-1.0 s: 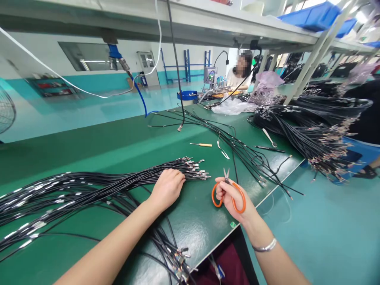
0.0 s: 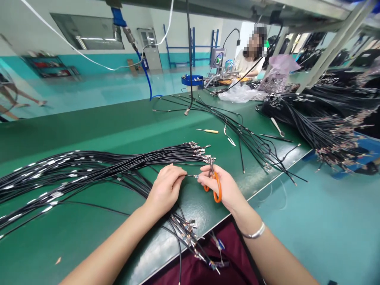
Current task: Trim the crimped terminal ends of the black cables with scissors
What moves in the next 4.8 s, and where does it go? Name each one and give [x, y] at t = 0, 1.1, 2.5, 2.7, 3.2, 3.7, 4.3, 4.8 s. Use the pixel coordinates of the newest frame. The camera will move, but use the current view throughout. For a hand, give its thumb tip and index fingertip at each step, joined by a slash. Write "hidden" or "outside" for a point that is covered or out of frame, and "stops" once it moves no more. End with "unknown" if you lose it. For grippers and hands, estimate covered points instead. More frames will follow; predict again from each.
orange-handled scissors: [213, 179] [208, 173] [196, 171] [196, 173] [205, 183] [214, 207] stops
black cable with metal terminal: [189, 176] [181, 173] [171, 175] [173, 175] [177, 181] [178, 192] [180, 199] [179, 200]
left hand: [183, 177]/[188, 176] [180, 182]/[184, 173] [172, 178]/[177, 172] [172, 179]/[177, 174] [176, 182]/[183, 182] [180, 191]/[182, 198] [182, 197]/[184, 204] [181, 199]/[182, 207]
right hand: [200, 178]/[203, 170] [191, 174]/[194, 168] [177, 170]/[182, 164] [178, 171]/[183, 165] [191, 174]/[188, 178] [191, 217]/[202, 220] [193, 220]/[204, 225] [192, 220]/[201, 224]

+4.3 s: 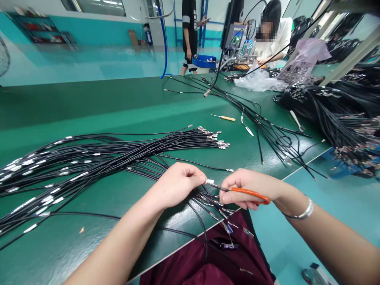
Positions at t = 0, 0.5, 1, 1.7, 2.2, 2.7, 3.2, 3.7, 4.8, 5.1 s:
orange-handled scissors: [240, 192] [238, 191] [237, 192] [234, 194] [230, 180] [229, 205] [228, 211] [227, 212] [232, 207] [232, 188]
black cable with metal terminal: [204, 180] [203, 181] [203, 182] [202, 182] [205, 181] [199, 196] [197, 198] [196, 199] [199, 194] [207, 181]
left hand: [207, 179]/[207, 186] [206, 180]/[206, 188] [206, 182]/[203, 192] [205, 183]/[203, 190] [206, 180]/[206, 182] [206, 201]/[208, 201] [204, 204]/[205, 209] [204, 204]/[207, 208] [205, 198]/[205, 204] [212, 184]/[217, 189]
right hand: [220, 202]/[227, 207] [218, 202]/[224, 207] [218, 201]/[226, 207] [215, 202]/[230, 207] [211, 185]/[215, 177] [207, 200]/[210, 193] [215, 216]/[218, 208] [214, 216]/[217, 208] [213, 204]/[216, 203] [214, 183]/[217, 178]

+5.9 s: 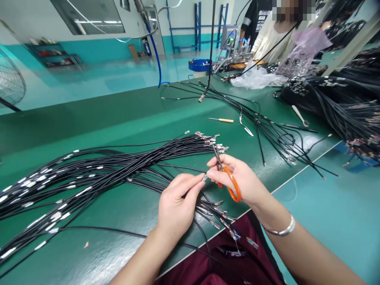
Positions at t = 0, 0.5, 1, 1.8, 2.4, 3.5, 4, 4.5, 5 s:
orange-handled scissors: [226, 173] [223, 174] [227, 178] [237, 174] [247, 176] [246, 177] [249, 206] [251, 225] [244, 231]
black cable with metal terminal: hidden hidden hidden [222, 171] [219, 178] [220, 178] [215, 198] [211, 208] [208, 207]
left hand: [202, 184]/[208, 180] [197, 184]/[197, 177] [199, 188]/[201, 188] [217, 177]/[222, 171] [218, 180]/[228, 179] [211, 184]/[221, 179] [224, 203]/[226, 202] [218, 214]/[217, 225] [215, 215]/[215, 224]
right hand: [208, 175]/[209, 167] [204, 175]/[207, 167] [209, 179]/[211, 171] [234, 173]/[229, 168] [227, 173]/[228, 167] [223, 171]/[226, 167] [227, 197]/[231, 193] [235, 231]/[238, 223] [230, 236]/[232, 225]

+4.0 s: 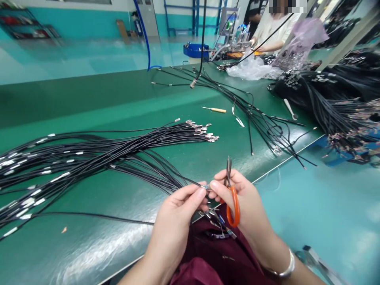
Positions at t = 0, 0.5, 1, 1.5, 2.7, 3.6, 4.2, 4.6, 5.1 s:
orange-handled scissors: [231, 192] [231, 210] [225, 216] [223, 216] [223, 217] [224, 216] [225, 215] [224, 217] [230, 192]
black cable with metal terminal: [199, 184] [194, 194] [191, 194] [191, 193] [190, 194] [191, 194] [192, 194] [192, 194] [199, 182]
left hand: [206, 189]/[210, 189] [201, 200]/[199, 210] [197, 201]/[197, 209] [195, 199]/[195, 208] [193, 200]/[194, 209] [195, 200]/[194, 209] [194, 199]/[194, 208] [195, 200]/[193, 209] [207, 185]/[204, 196]
right hand: [210, 184]/[215, 180] [216, 215]/[220, 208] [210, 220]/[215, 211] [208, 218]/[213, 212] [208, 214]/[215, 216] [208, 216]/[218, 220] [210, 215]/[213, 214] [208, 213]/[219, 218] [209, 189]/[212, 182]

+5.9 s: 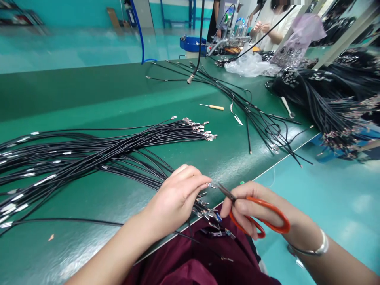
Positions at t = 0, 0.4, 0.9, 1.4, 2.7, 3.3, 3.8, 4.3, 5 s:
orange-handled scissors: [248, 207] [243, 207] [242, 208] [241, 206] [242, 205] [240, 205] [240, 204] [240, 206] [240, 178]
black cable with metal terminal: [205, 185] [205, 187] [205, 188] [205, 188] [205, 187] [205, 187] [205, 186] [205, 187] [203, 176]
left hand: [204, 185]/[215, 183] [203, 188]/[214, 187] [203, 188]/[214, 190] [202, 188]/[213, 188] [202, 186]/[212, 186] [202, 186]/[212, 187] [202, 186]/[212, 185] [203, 185]/[213, 188] [202, 180]/[207, 177]
right hand: [232, 202]/[223, 218] [223, 204]/[222, 225] [221, 208]/[221, 225] [219, 207]/[219, 221] [219, 210]/[223, 221] [216, 209]/[228, 222] [215, 204]/[220, 219] [215, 209]/[226, 221] [216, 175]/[218, 167]

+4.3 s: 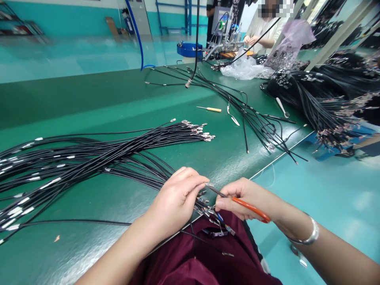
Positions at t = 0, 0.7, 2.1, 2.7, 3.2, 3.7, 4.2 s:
orange-handled scissors: [237, 202] [236, 175] [239, 163] [242, 160] [239, 173] [241, 169] [232, 162]
black cable with metal terminal: [204, 184] [202, 174] hidden hidden hidden hidden hidden
black cable with metal terminal: hidden hidden hidden [208, 151] [208, 165] [209, 165] [201, 165]
left hand: [202, 183]/[211, 185] [201, 178]/[206, 175] [188, 166]/[194, 164] [196, 152]/[203, 151] [194, 164]/[201, 166] [206, 171]/[212, 160] [201, 169]/[206, 166]
right hand: [214, 205]/[226, 217] [214, 172]/[216, 166] [227, 155]/[223, 153] [228, 152]/[230, 146] [221, 166]/[222, 161] [220, 164]/[221, 159] [209, 158]/[210, 151]

